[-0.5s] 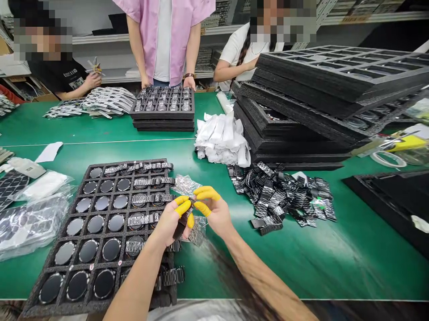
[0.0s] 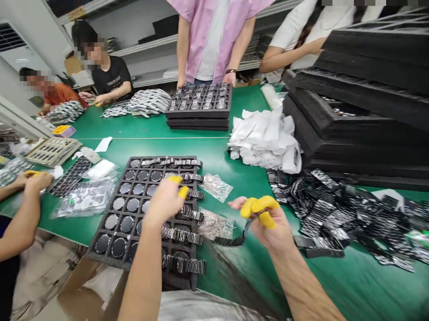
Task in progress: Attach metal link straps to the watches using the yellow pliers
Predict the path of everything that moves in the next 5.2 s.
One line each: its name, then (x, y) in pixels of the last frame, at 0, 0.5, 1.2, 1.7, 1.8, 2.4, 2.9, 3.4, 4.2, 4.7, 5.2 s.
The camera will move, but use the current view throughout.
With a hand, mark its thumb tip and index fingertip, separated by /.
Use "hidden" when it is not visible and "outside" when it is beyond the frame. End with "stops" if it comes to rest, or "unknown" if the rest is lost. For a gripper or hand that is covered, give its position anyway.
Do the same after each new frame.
black metal link strap: (240, 235) (234, 241) (221, 232) (213, 236) (213, 237) (214, 240) (214, 242) (214, 242) (215, 242) (217, 239) (195, 210)
round black watch case: (135, 163) (131, 164) (194, 197) (207, 211) (207, 212) (207, 216) (206, 215) (206, 215) (207, 214) (206, 211) (179, 194)
left hand: (183, 186)/(183, 180) (141, 160)/(138, 157) (194, 196)/(195, 187) (196, 216)/(218, 202) (196, 215)/(218, 203) (209, 216)/(220, 209) (209, 219)/(219, 206) (209, 219)/(219, 207) (209, 218)/(218, 209) (208, 215)/(214, 205) unknown
right hand: (258, 213)/(250, 214) (241, 230)/(235, 236) (216, 212)/(212, 219) (206, 216)/(207, 225) (206, 216)/(207, 225) (211, 212)/(210, 220) (212, 213)/(211, 221) (211, 213)/(211, 221) (211, 212)/(210, 220) (211, 209)/(209, 217) (204, 215)/(208, 216)

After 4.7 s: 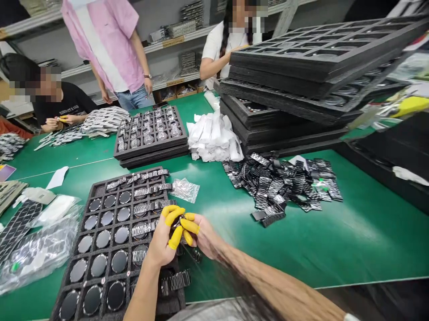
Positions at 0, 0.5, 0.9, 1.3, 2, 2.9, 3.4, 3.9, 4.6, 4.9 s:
black metal link strap: (192, 247) (168, 224) (168, 219) (167, 225) (164, 226) (171, 227) (177, 233) (178, 224) (186, 225) (183, 228)
round black watch case: (178, 222) (150, 213) (160, 212) (156, 213) (155, 215) (167, 219) (173, 220) (175, 222) (182, 228) (178, 230)
right hand: (180, 219)/(182, 227) (178, 227)/(182, 225) (189, 218)/(191, 212) (197, 227)/(196, 224) (205, 219)/(201, 226) (181, 228)/(172, 222) (182, 224)/(179, 224) (188, 212)/(189, 212) (189, 209)/(194, 209) (188, 221)/(187, 213)

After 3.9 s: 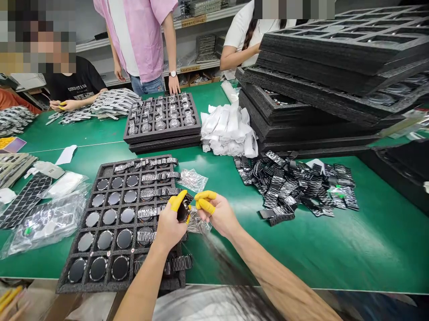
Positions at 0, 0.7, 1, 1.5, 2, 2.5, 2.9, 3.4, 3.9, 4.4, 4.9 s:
black metal link strap: (184, 210) (193, 213) (190, 214) (187, 217) (187, 218) (191, 219) (191, 219) (184, 213) (182, 210) (177, 207) (156, 193)
round black watch case: (182, 209) (188, 214) (185, 216) (183, 209) (183, 211) (186, 212) (187, 212) (178, 208) (173, 207) (171, 204) (146, 190)
left hand: (184, 215)/(186, 193) (191, 218)/(195, 197) (198, 218)/(197, 206) (178, 212)/(191, 197) (176, 215)/(193, 199) (189, 213)/(196, 201) (190, 214)/(197, 203) (176, 204)/(180, 193) (177, 211)/(174, 203) (168, 194)/(169, 181) (157, 189)/(146, 178)
right hand: (198, 200)/(197, 200) (199, 197)/(202, 198) (197, 209)/(195, 201) (189, 214)/(188, 219) (186, 216)/(189, 221) (190, 208)/(189, 215) (190, 209)/(189, 215) (194, 205)/(188, 203) (187, 215)/(187, 221) (185, 218)/(184, 212) (188, 210)/(187, 196)

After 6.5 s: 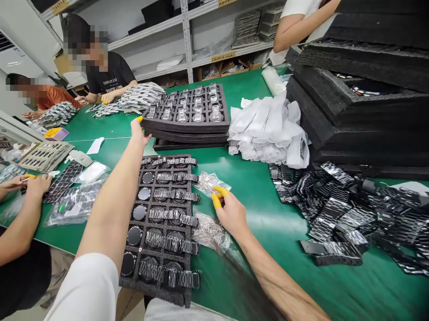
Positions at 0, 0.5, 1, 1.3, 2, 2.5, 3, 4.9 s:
black metal link strap: hidden hidden hidden hidden hidden (276, 235) (202, 208) (243, 219)
black foam tray of silver watches: (188, 107) (179, 111) stops
left hand: (140, 116)/(142, 122) (137, 128)/(140, 130) (146, 140)/(145, 139) (189, 192)/(194, 178) (214, 214)/(218, 205) (229, 244)/(234, 211) (202, 202)/(212, 214) (241, 249)/(237, 232)
right hand: (215, 195)/(212, 189) (215, 198)/(214, 191) (215, 197)/(212, 190) (259, 184)/(262, 175) (349, 193)/(339, 190) (279, 216)/(294, 237) (234, 227)/(231, 222) (269, 195)/(246, 193)

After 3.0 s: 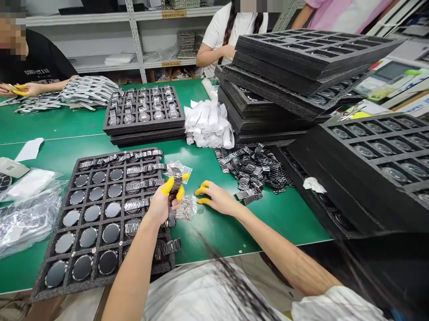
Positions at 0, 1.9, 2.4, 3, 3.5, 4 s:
black metal link strap: (176, 184) (204, 185) (213, 184) (207, 191) (194, 220) (191, 225)
left hand: (175, 177)/(183, 187) (206, 203)/(202, 197) unknown
right hand: (199, 199)/(196, 196) (216, 163)/(203, 168) (213, 158)/(208, 167) (208, 167)/(206, 176) (196, 185)/(198, 193) (184, 193)/(185, 203)

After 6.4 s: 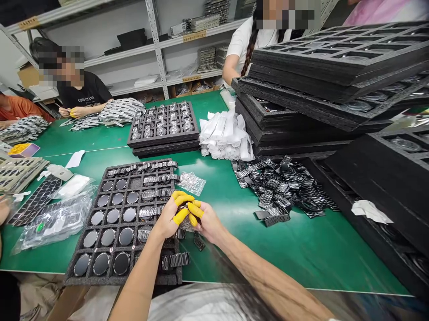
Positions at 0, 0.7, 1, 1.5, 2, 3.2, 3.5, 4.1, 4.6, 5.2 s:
black metal link strap: (198, 235) (193, 223) (174, 212) (169, 203) (167, 208) (187, 200) (187, 209) (184, 214) stops
round black watch case: (186, 208) (167, 201) (153, 195) (159, 193) (159, 196) (181, 205) (180, 210) (181, 204) (184, 204) (184, 207)
left hand: (188, 208)/(195, 200) (175, 197)/(172, 195) (167, 193)/(157, 192) (171, 190)/(167, 191) (171, 192)/(167, 196) (182, 209)/(187, 191) (194, 214)/(195, 204) (178, 208)/(190, 195) (177, 209)/(192, 194) (188, 207)/(194, 200)
right hand: (187, 203)/(189, 212) (184, 209)/(179, 213) (182, 214)/(183, 211) (205, 204)/(206, 202) (209, 220)/(208, 222) (191, 199)/(195, 205) (191, 203)/(193, 198) (187, 207)/(187, 214) stops

